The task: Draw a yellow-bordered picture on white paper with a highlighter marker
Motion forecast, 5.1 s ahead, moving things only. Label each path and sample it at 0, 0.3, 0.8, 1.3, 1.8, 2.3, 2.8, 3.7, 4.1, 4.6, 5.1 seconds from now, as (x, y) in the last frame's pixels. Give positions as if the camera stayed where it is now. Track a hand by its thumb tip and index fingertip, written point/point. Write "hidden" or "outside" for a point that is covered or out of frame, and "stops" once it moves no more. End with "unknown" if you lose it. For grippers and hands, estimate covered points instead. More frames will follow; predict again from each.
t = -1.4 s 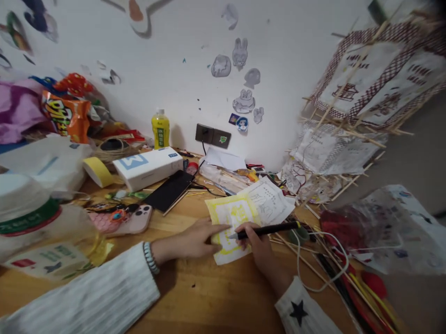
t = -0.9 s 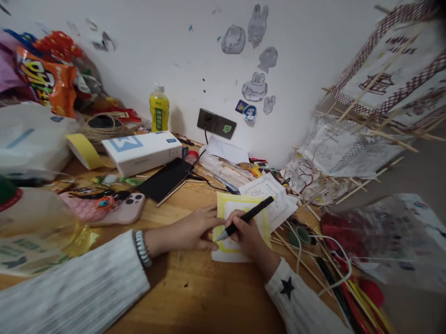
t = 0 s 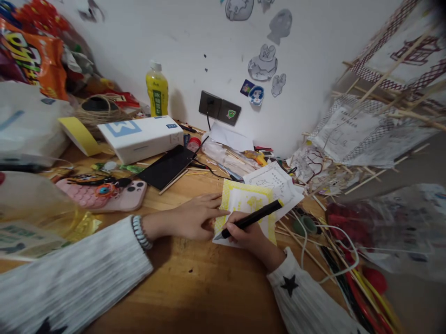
left hand: (208, 231)/(235, 214) (207, 231)/(234, 214) (209, 231)/(235, 215) (209, 235)/(235, 213) (211, 226)/(235, 215) (215, 227)/(239, 214) (213, 227)/(237, 214) (213, 224)/(237, 214) stops
right hand: (224, 226)/(228, 234) (223, 227)/(228, 235) (226, 223)/(229, 231) (224, 226)/(230, 236) (226, 220)/(229, 228) (223, 223)/(228, 231) (226, 224)/(230, 232) (225, 219)/(228, 226) (226, 220)/(229, 228) (227, 221)/(234, 232) (230, 215)/(231, 225)

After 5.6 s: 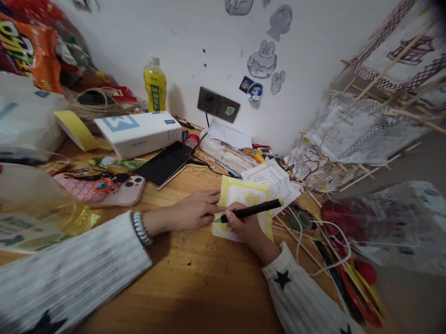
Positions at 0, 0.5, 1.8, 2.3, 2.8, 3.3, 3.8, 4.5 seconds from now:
black highlighter marker with yellow end: (250, 211) (250, 207) (254, 208) (253, 206) (257, 206) (255, 206) (258, 205) (263, 208)
left hand: (212, 216)/(232, 215) (212, 217)/(233, 211) (213, 215)/(227, 201) stops
right hand: (224, 212)/(225, 219) (227, 212)/(229, 223) (231, 211)/(231, 218) (232, 212)/(233, 221) (235, 209)/(234, 219) (233, 212)/(237, 222) (236, 210)/(237, 220) (241, 212)/(241, 220)

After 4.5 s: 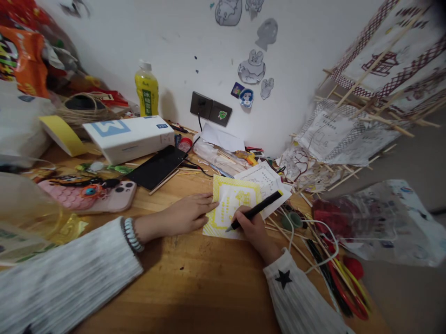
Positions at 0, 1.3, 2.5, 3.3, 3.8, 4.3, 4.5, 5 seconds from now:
black highlighter marker with yellow end: (255, 210) (252, 207) (259, 208) (259, 208) (266, 206) (258, 230) (259, 234) (253, 248)
left hand: (206, 217)/(221, 205) (205, 218)/(219, 204) (206, 217)/(220, 204) (205, 217)/(219, 204) (204, 222)/(220, 205) (204, 225)/(221, 207) (206, 240)/(223, 211) (203, 226)/(223, 212)
right hand: (234, 214)/(234, 223) (235, 217)/(239, 226) (240, 213)/(240, 222) (242, 213)/(242, 221) (246, 207)/(244, 215) (233, 217)/(231, 210) (232, 219)/(231, 211) (222, 233)/(221, 236)

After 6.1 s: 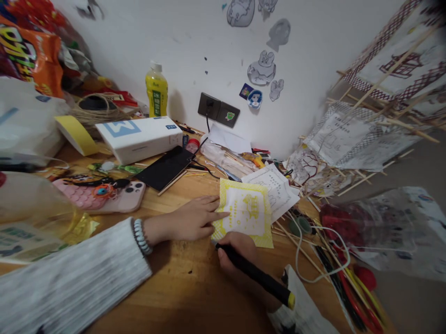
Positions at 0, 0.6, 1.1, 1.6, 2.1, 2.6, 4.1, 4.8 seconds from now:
black highlighter marker with yellow end: (254, 273) (263, 262) (260, 265) (258, 273) (265, 269) (262, 274) (263, 282) (271, 270)
right hand: (221, 249)/(218, 250) (231, 239)/(229, 243) (230, 240)/(227, 244) (224, 251)/(220, 252) (234, 243)/(231, 246) (231, 247)/(227, 250) (231, 252)/(227, 253) (238, 244)/(235, 244)

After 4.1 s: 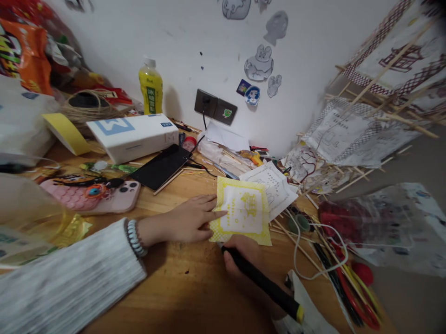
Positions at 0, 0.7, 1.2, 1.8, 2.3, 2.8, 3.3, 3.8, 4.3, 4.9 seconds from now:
black highlighter marker with yellow end: (261, 280) (268, 269) (266, 275) (272, 270) (268, 277) (275, 269) (272, 275) (283, 266) (277, 274) (282, 278)
right hand: (228, 251)/(224, 252) (236, 242)/(233, 243) (232, 250)/(227, 251) (241, 243)/(237, 247) (234, 250)/(230, 252) (244, 243)/(240, 246) (239, 248)/(235, 250) (250, 244)/(245, 248) (246, 245)/(241, 247) (246, 250)/(241, 251)

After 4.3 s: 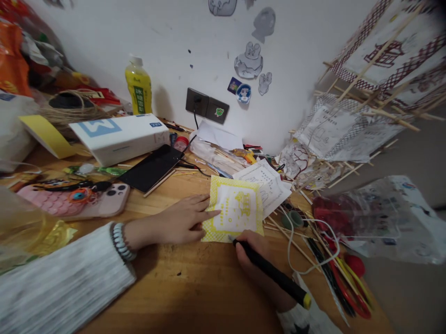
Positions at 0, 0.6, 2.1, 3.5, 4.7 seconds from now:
black highlighter marker with yellow end: (270, 271) (275, 275) (282, 268) (275, 274) (278, 257)
right hand: (240, 244)/(235, 246) (240, 249)/(235, 251) (246, 248)/(241, 250) (242, 249)/(236, 252) (248, 236)/(247, 245)

